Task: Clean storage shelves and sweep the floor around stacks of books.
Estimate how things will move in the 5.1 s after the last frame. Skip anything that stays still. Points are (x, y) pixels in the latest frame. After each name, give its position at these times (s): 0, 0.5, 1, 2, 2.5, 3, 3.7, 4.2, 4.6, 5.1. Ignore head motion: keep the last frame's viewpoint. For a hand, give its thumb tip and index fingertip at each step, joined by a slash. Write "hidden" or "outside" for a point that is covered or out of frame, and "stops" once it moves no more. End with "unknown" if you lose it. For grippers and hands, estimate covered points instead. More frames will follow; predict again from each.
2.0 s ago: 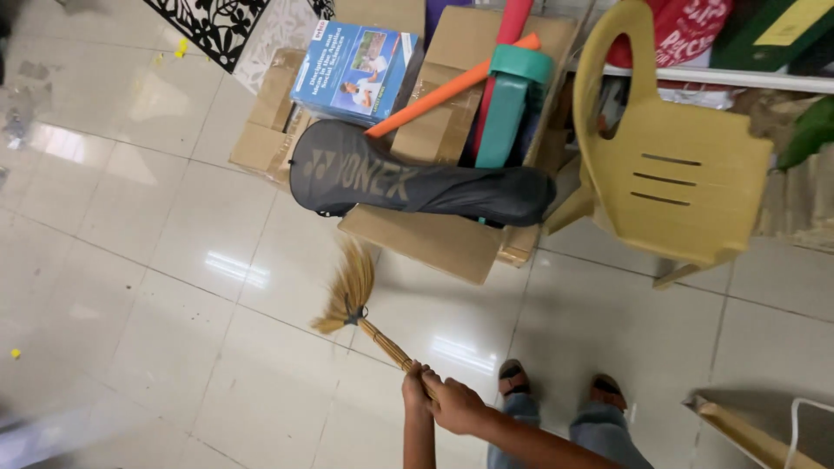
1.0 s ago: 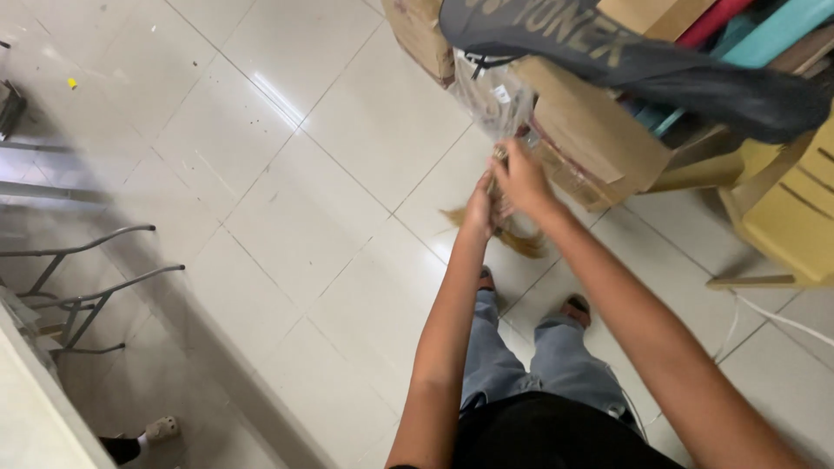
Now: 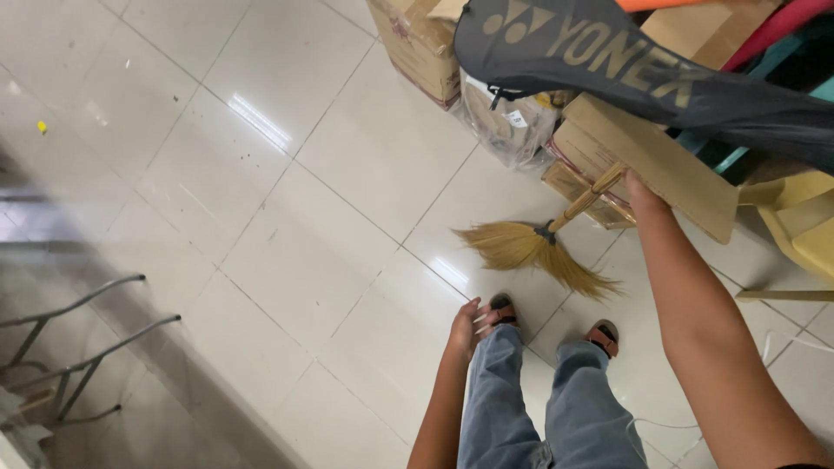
straw broom: (551, 228) (533, 245) (533, 245) (533, 245) (533, 245) hidden hidden hidden hidden hidden
left hand: (472, 304)/(479, 297) (567, 237)/(569, 231) (802, 353)/(789, 342) outside outside outside outside outside outside outside
right hand: (596, 141)/(603, 133) (626, 216)/(631, 211) outside outside outside outside outside outside outside outside

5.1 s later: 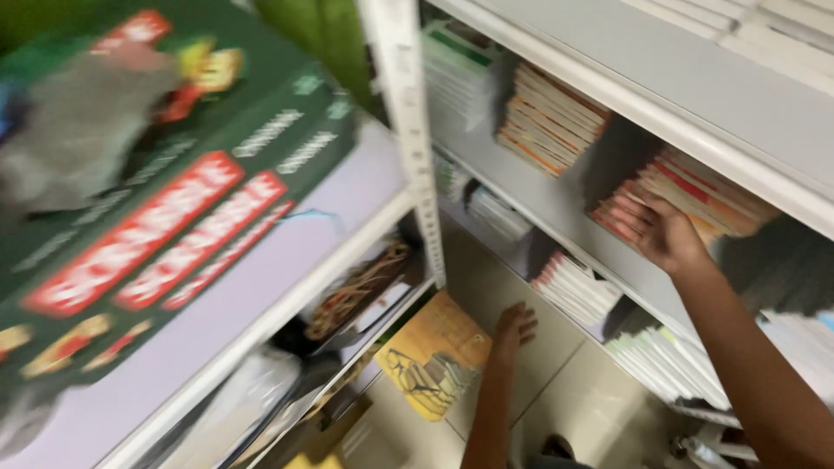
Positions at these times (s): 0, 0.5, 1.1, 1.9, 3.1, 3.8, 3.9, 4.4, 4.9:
blue General Biology 2 textbook: hidden outside outside outside (758, 415) (677, 376) (690, 383) (706, 395) (657, 367)
blue General Biology 2 textbook: hidden hidden hidden hidden outside outside outside outside (667, 359)
left hand: (520, 309)/(521, 303) (675, 287)/(678, 277) (737, 316)/(751, 310) (732, 313)/(742, 294) (682, 334)/(725, 325) (613, 330)/(638, 297) (628, 330)/(658, 301) (665, 331)/(699, 319) (595, 317)/(610, 296)
right hand: (645, 198)/(628, 188) (814, 262)/(799, 246) outside outside (720, 414)/(708, 402) outside outside (765, 391)/(782, 375) (669, 380)/(660, 362)

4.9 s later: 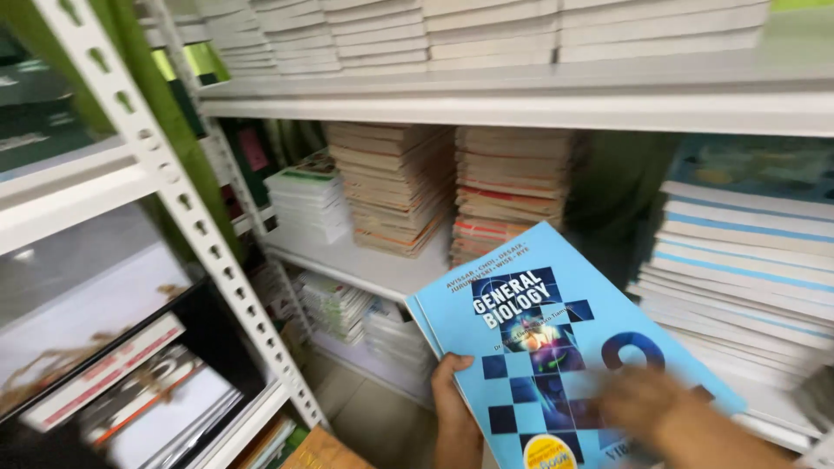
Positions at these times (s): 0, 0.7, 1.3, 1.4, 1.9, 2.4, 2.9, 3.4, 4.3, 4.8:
blue General Biology 2 textbook: (550, 371) (467, 307) (346, 159) (262, 138) hidden hidden hidden hidden hidden hidden
blue General Biology 2 textbook: (560, 358) (480, 305) (366, 166) (290, 133) hidden hidden hidden hidden outside outside
left hand: (466, 355)/(482, 328) (385, 318)/(407, 301) (230, 197)/(294, 203) (92, 178)/(198, 210) unknown
right hand: (607, 423)/(575, 392) (516, 265)/(497, 264) (440, 132)/(443, 190) (393, 99)/(406, 192) (126, 116)/(244, 246) unknown

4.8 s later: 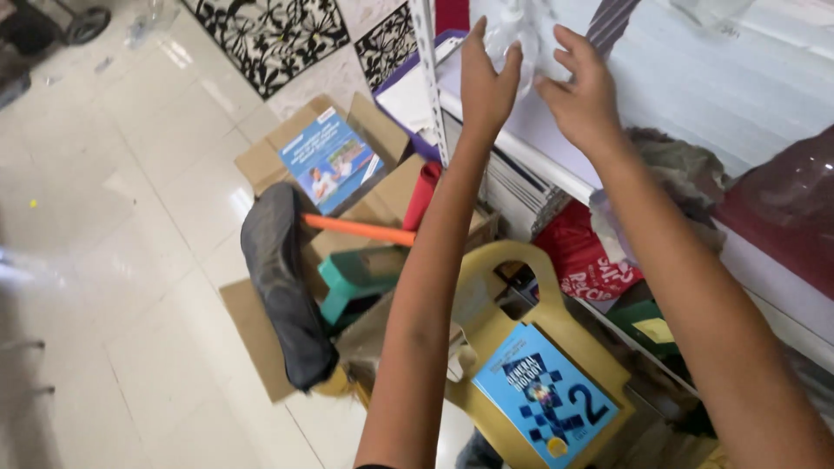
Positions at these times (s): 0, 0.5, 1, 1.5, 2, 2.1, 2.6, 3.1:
clear spray bottle with white trigger: (512, 46) (532, 30) (725, 189) outside outside outside outside outside
left hand: (516, 43)/(482, 13) (525, 48)/(508, 19) (753, 176)/(738, 136) outside outside outside outside unknown
right hand: (540, 82)/(560, 31) (523, 66)/outside (739, 208)/(821, 131) outside unknown

